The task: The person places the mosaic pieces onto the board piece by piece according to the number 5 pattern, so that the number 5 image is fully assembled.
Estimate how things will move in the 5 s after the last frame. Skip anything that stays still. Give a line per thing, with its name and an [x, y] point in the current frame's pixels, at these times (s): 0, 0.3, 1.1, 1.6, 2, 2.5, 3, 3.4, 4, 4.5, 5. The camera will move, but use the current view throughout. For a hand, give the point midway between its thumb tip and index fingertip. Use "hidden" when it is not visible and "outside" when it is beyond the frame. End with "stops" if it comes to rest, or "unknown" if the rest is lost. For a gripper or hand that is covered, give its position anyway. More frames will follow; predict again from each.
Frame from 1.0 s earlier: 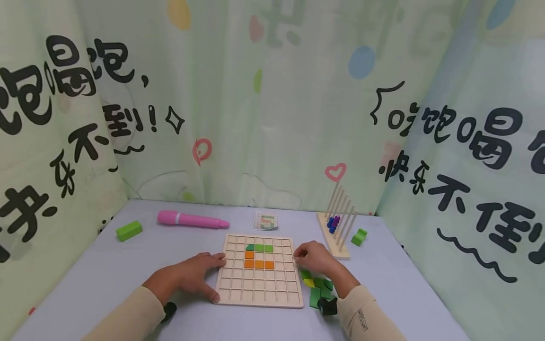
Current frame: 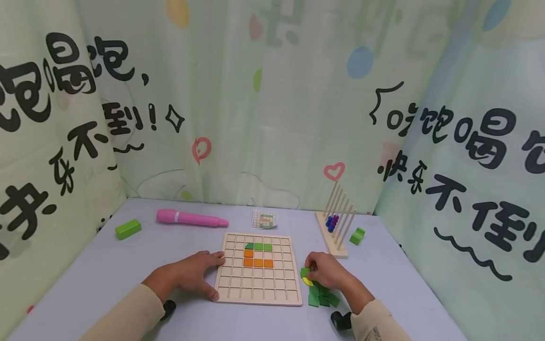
light green square tile: [305, 272] [305, 270] [278, 247] stops
yellow quarter-circle tile: [307, 281] [307, 281] [307, 281] [307, 281] [307, 281] [307, 281] [307, 281] [307, 281] [310, 280] [301, 268] [282, 261]
right hand: [313, 270] [312, 266] [287, 243] [286, 242] [286, 244] [290, 247] [308, 265] [313, 278] [315, 280] [306, 266] [291, 260]

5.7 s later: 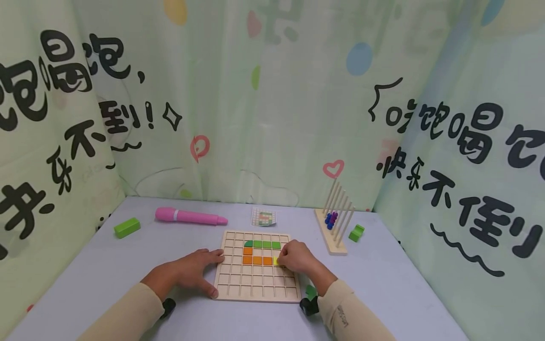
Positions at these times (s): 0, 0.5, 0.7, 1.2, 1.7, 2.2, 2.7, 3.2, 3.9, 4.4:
green square tile: [311, 290] [311, 290] [311, 290] [311, 290] [310, 289] [310, 288] [293, 271] [278, 269] stops
right hand: [286, 260] [290, 257] [299, 260] [318, 276] [316, 288] [315, 287] [300, 267] [285, 264] [286, 265] [314, 270]

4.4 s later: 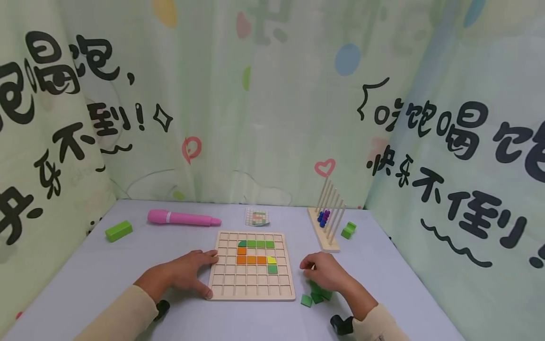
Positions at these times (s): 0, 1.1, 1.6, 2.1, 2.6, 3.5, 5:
green square tile: [315, 287] [314, 289] [291, 280] [273, 278] stops
right hand: [308, 268] [321, 287] [299, 278] [280, 273] [279, 274] [313, 270] [320, 271]

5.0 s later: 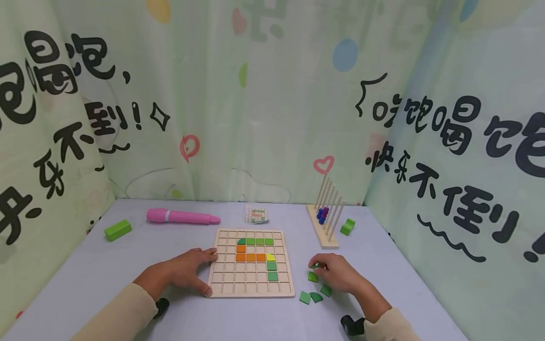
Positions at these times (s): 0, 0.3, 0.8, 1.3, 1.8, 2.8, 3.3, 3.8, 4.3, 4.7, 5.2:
dark green quarter-circle tile: [318, 266] [298, 275] [278, 284] [272, 285] stops
green square tile: [305, 297] [305, 297] [305, 297] [305, 297] [305, 297] [304, 294] [303, 289] [282, 280] [263, 283] stops
right hand: [319, 268] [304, 271] [285, 278] [279, 281] [284, 274] [308, 294] [307, 290] [289, 277] [270, 280] stops

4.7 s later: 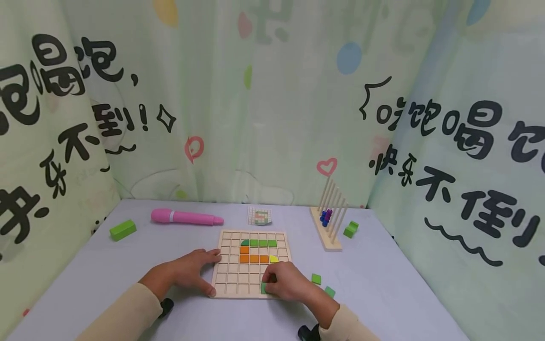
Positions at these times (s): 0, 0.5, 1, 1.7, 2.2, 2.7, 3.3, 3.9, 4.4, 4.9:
green square tile: [330, 292] [330, 292] [329, 291] [329, 291] [325, 282] [289, 278] [256, 286] stops
right hand: [272, 285] [273, 285] [303, 279] [335, 288] [331, 280] [296, 275] [265, 283] [262, 284] [263, 281] [298, 279]

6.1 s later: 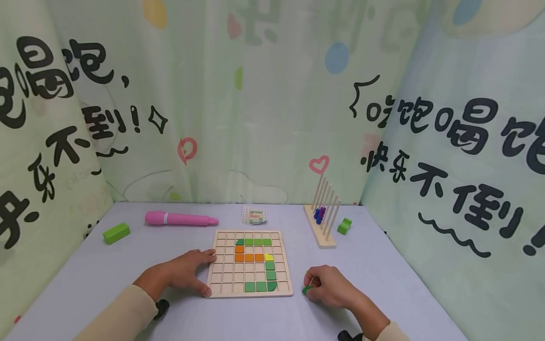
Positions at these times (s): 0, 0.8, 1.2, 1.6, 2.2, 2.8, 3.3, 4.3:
dark green quarter-circle tile: [307, 290] [261, 277] [241, 280] [238, 285] stops
right hand: [313, 288] [267, 274] [250, 276] [245, 282] [245, 284] [271, 272] [305, 271] [309, 272]

